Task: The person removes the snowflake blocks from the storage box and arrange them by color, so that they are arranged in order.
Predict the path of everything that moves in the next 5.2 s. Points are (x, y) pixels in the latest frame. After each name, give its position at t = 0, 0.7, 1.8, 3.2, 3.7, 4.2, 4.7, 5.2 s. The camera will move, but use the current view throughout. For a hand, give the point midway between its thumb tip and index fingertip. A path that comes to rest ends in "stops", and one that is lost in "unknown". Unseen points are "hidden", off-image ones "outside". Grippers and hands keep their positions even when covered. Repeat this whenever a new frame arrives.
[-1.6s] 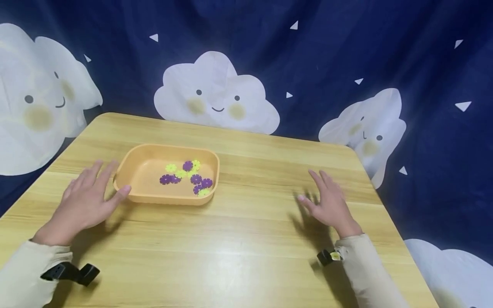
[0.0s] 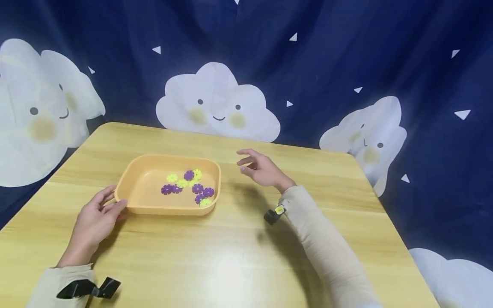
purple snowflake block: (189, 175) (189, 175) (189, 175) (188, 181) (188, 184) (186, 186) (184, 187) (184, 181)
right hand: (236, 161) (213, 158) (188, 163) (182, 175) (184, 183) (184, 187) (182, 187) (178, 184)

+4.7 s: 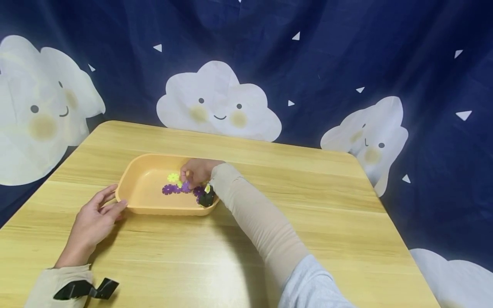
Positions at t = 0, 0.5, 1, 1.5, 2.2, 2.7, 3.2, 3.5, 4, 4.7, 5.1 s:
purple snowflake block: (186, 187) (186, 181) (186, 174) (189, 169) (203, 163) (218, 161) (229, 159) (237, 160) (247, 163) (259, 170) (260, 173)
right hand: (184, 187) (180, 184) (181, 177) (187, 171) (201, 165) (215, 162) (227, 161) (235, 162) (245, 165) (257, 172) (260, 175)

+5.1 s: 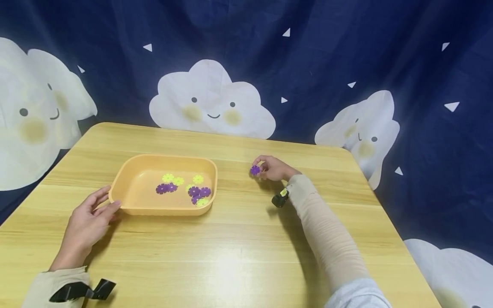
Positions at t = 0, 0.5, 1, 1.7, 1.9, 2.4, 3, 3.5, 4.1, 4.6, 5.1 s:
right hand: (255, 173) (255, 176) (255, 177) (255, 174) (255, 171) (250, 165) (240, 158) (223, 153) (204, 156) (191, 160) (179, 163)

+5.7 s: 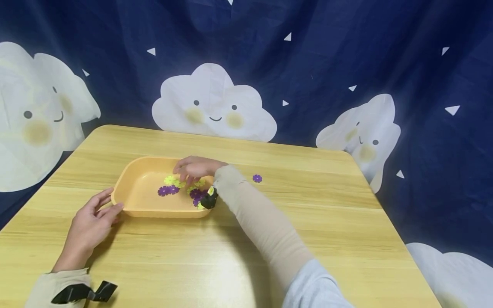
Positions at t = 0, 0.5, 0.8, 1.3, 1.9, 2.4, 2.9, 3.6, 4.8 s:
right hand: (173, 174) (168, 181) (166, 184) (168, 182) (172, 189) (170, 192) (171, 193) (169, 193) (169, 187)

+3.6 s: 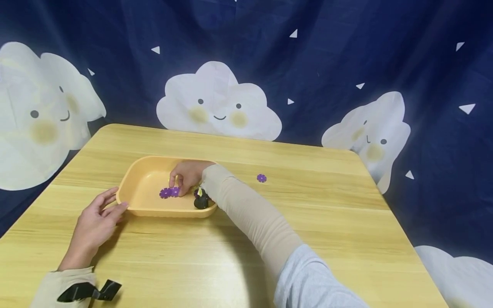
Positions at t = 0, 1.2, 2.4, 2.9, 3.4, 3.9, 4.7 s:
purple snowflake block: (175, 192) (177, 183) (187, 167) (202, 161) (220, 160) (239, 161) (257, 167)
right hand: (173, 192) (173, 187) (183, 169) (197, 163) (217, 160) (236, 163) (254, 168)

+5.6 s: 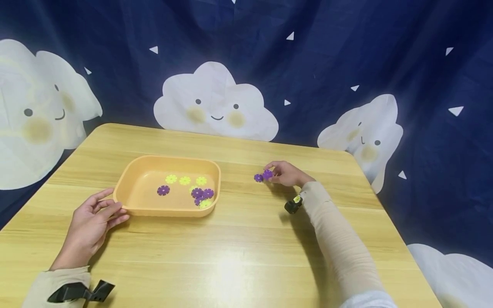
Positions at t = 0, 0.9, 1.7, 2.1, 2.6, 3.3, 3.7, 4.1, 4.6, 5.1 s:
right hand: (266, 176) (266, 180) (266, 179) (262, 174) (254, 169) (235, 165) (226, 162) (214, 162) (198, 165) (178, 170)

